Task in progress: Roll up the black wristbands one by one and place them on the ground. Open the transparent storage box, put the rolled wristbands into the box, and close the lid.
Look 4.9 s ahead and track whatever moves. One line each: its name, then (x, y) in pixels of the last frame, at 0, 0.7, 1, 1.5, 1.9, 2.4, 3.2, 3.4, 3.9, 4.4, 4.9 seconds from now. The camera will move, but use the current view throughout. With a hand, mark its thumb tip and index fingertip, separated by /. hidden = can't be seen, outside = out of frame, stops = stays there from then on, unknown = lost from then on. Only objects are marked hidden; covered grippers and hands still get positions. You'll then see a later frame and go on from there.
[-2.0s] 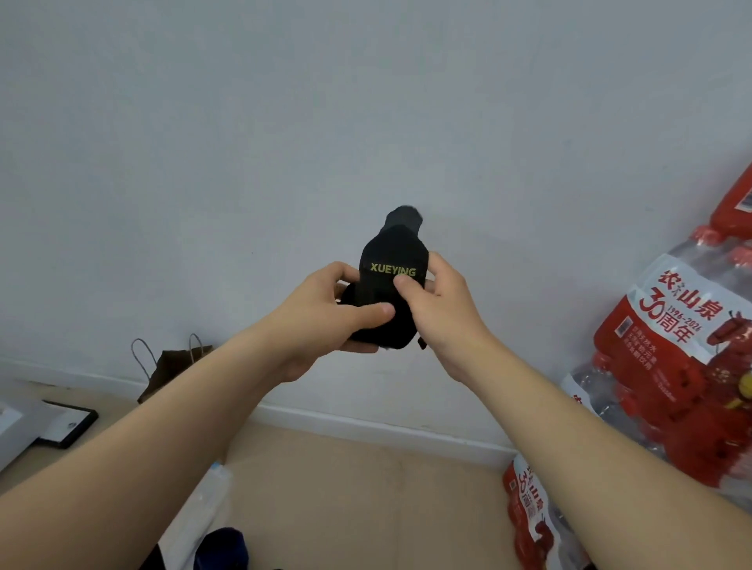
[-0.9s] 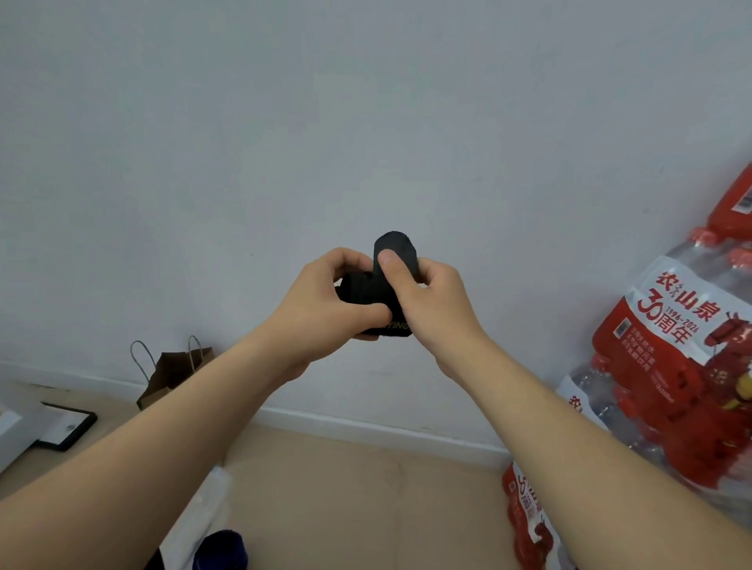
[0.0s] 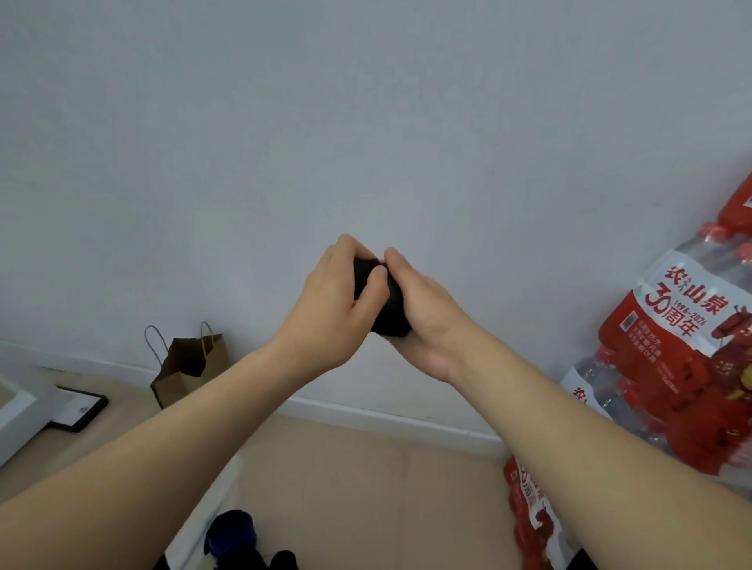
transparent storage box with blue latches: (207, 517) (207, 517) (207, 517) (124, 541) (88, 536) (280, 560) outside outside outside outside outside
transparent lid with blue handle: (202, 512) (202, 512) (202, 512) (123, 530) (93, 519) (281, 538) outside outside outside outside outside
black XUEYING wristband: (382, 299) (307, 445) (305, 546) outside outside outside stops
left hand: (377, 270)/(373, 273) (278, 481)/(284, 423) (186, 545)/(183, 529) outside (112, 543)/outside (222, 523)/(218, 525) outside outside outside outside outside
right hand: (384, 257)/(359, 270) (298, 459)/(297, 430) (308, 554)/(307, 521) outside/(308, 567) outside/(312, 545) (382, 484)/(389, 474) outside outside outside outside outside/(421, 565)

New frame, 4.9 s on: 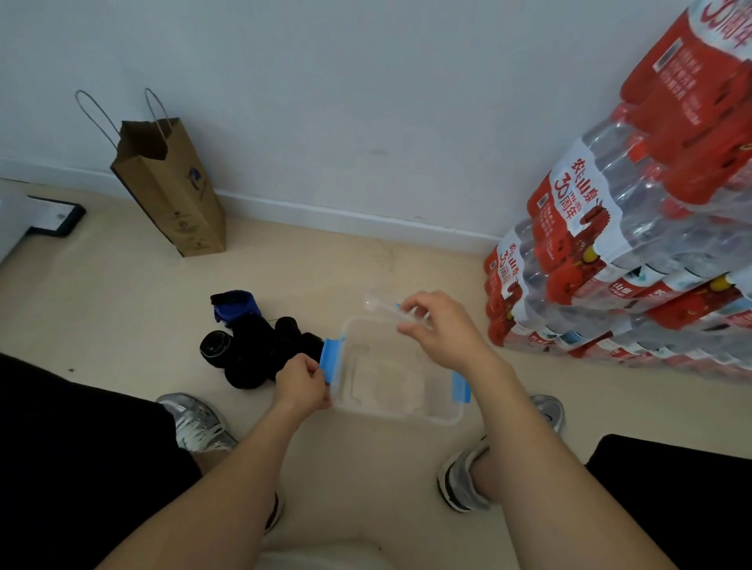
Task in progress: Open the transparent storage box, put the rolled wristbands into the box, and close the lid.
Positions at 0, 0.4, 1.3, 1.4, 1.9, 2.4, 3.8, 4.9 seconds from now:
transparent lid with blue handle: (411, 317) (431, 323) (423, 315) stops
black XUEYING wristband: (309, 348) (309, 352) (309, 314) (324, 305) (379, 378) (358, 390) stops
small black rolled wristband: (286, 328) (286, 328) (286, 328) (286, 328) (286, 328) (286, 328) (305, 323) (353, 361)
left hand: (313, 374)/(316, 375) (295, 365)/(300, 329) (305, 332)/(285, 311) (317, 322)/(301, 297) (343, 361)/(336, 343) (338, 397)/(331, 384) (308, 325)/(290, 332) (343, 386)/(333, 378)
right hand: (399, 326)/(403, 312) (413, 323)/(410, 306) (371, 329)/(374, 320) (342, 341)/(352, 300) (371, 398)/(390, 370) (366, 400)/(360, 377) (397, 370)/(393, 370) (354, 370)/(361, 346)

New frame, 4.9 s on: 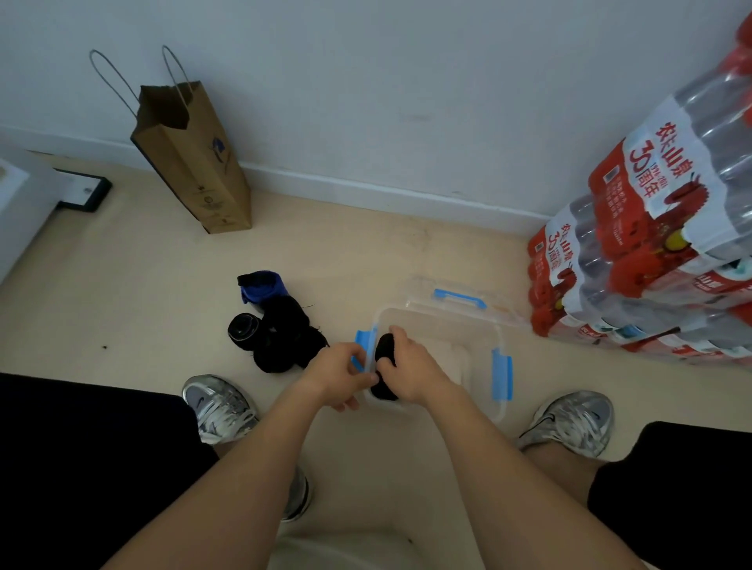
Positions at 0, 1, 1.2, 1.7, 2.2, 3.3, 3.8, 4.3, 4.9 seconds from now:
black rolled wristband: (274, 356) (277, 347) (271, 344) (370, 321) (439, 364) (410, 337) stops
black rolled wristband with pale edging: (246, 330) (246, 330) (246, 330) (246, 330) (246, 330) (246, 330) (251, 339) (308, 298) (438, 380)
left hand: (376, 377)/(365, 367) (286, 362)/(264, 342) (289, 351)/(254, 354) (386, 312)/(352, 298) (399, 401)/(386, 352) (365, 336)/(356, 338) (262, 345)/(235, 335) (325, 293)/(290, 289) (391, 416)/(385, 344)
right hand: (387, 360)/(393, 334) (404, 346)/(415, 370) (409, 345)/(418, 369) (356, 356)/(375, 299) (434, 388)/(444, 352) (406, 331)/(419, 348) (363, 344)/(366, 352) (320, 341)/(338, 291) (427, 393)/(436, 377)

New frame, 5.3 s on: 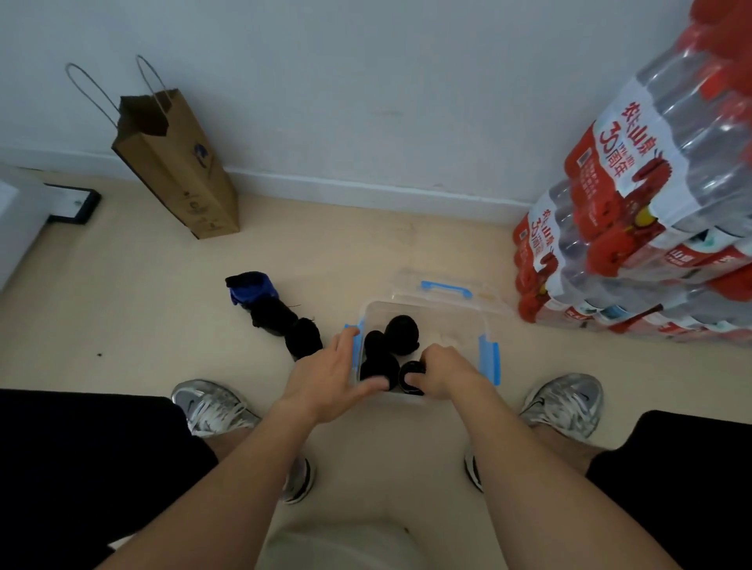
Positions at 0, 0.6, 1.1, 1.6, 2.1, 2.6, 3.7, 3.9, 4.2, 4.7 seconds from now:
black rolled wristband: (274, 315) (282, 326) (273, 298) (443, 346) (434, 333) (416, 334) (422, 338) stops
black rolled wristband with tab: (303, 338) (303, 338) (303, 338) (303, 338) (303, 338) (303, 338) (309, 304) (401, 322) (456, 339) (458, 355)
left hand: (383, 377)/(354, 331) (265, 347)/(274, 311) (286, 302)/(251, 297) (410, 356)/(386, 331) (361, 347)/(354, 332) (363, 348)/(355, 331) (319, 313)/(302, 289) (398, 318)/(387, 289) (426, 355)/(425, 334) (420, 407)/(429, 364)
right hand: (409, 377)/(428, 375) (413, 345)/(415, 360) (411, 338)/(419, 346) (426, 367)/(445, 330) (425, 342)/(447, 335) (413, 340)/(426, 336) (431, 331)/(433, 336) (388, 347)/(407, 296) (438, 356)/(470, 326) (442, 356)/(465, 339)

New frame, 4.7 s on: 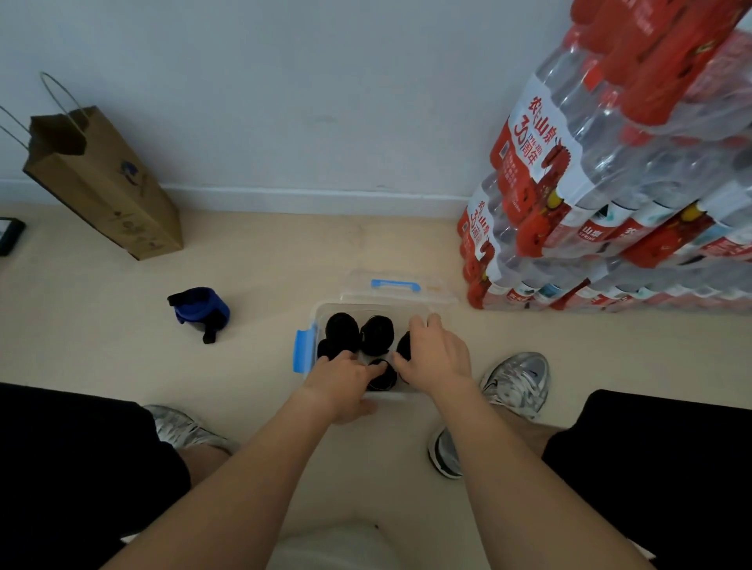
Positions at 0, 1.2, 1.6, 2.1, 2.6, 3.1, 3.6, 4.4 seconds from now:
black rolled wristband with tab: (408, 347) (401, 372) hidden hidden hidden hidden hidden hidden
left hand: (376, 403)/(383, 359) (361, 398)/(375, 360) (344, 352)/(338, 353) (313, 358)/(322, 343) (311, 364)/(317, 347) (321, 359)/(322, 339) (331, 325)/(326, 316) (350, 348)/(348, 337)
right hand: (393, 350)/(414, 331) (400, 371)/(401, 335) (385, 346)/(398, 337) (368, 378)/(380, 313) (365, 378)/(367, 319) (365, 373)/(350, 334) (364, 379)/(369, 335) (377, 375)/(390, 329)

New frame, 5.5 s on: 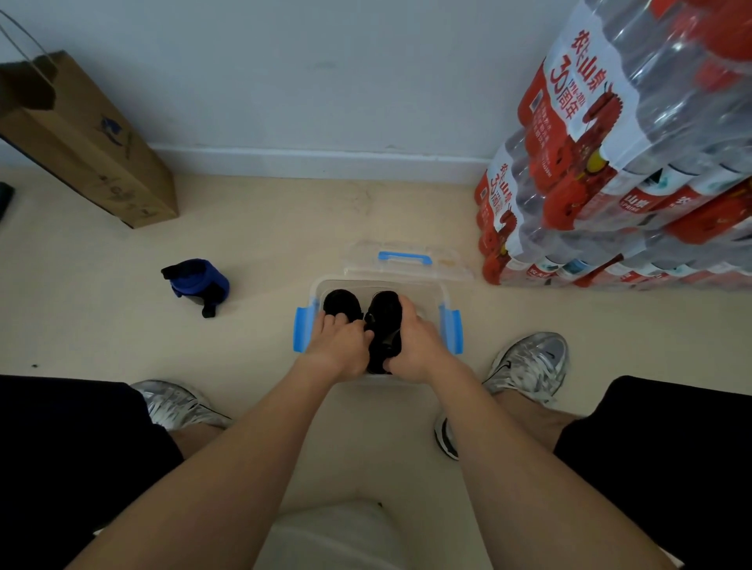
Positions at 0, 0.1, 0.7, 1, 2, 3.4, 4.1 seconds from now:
blue and black rolled wristband: (197, 283) (197, 283) (197, 283) (197, 283) (197, 279) (432, 311) (414, 310)
left hand: (366, 330)/(356, 337) (368, 330)/(353, 337) (353, 335)/(362, 305) (370, 352)/(372, 313) (214, 305)/(189, 262) (377, 350)/(374, 333) (387, 355)/(406, 340)
right hand: (385, 363)/(400, 294) (386, 363)/(401, 293) (380, 365)/(384, 293) (391, 363)/(390, 300) (316, 331)/(318, 315) (414, 326)/(447, 297) (411, 338)/(412, 294)

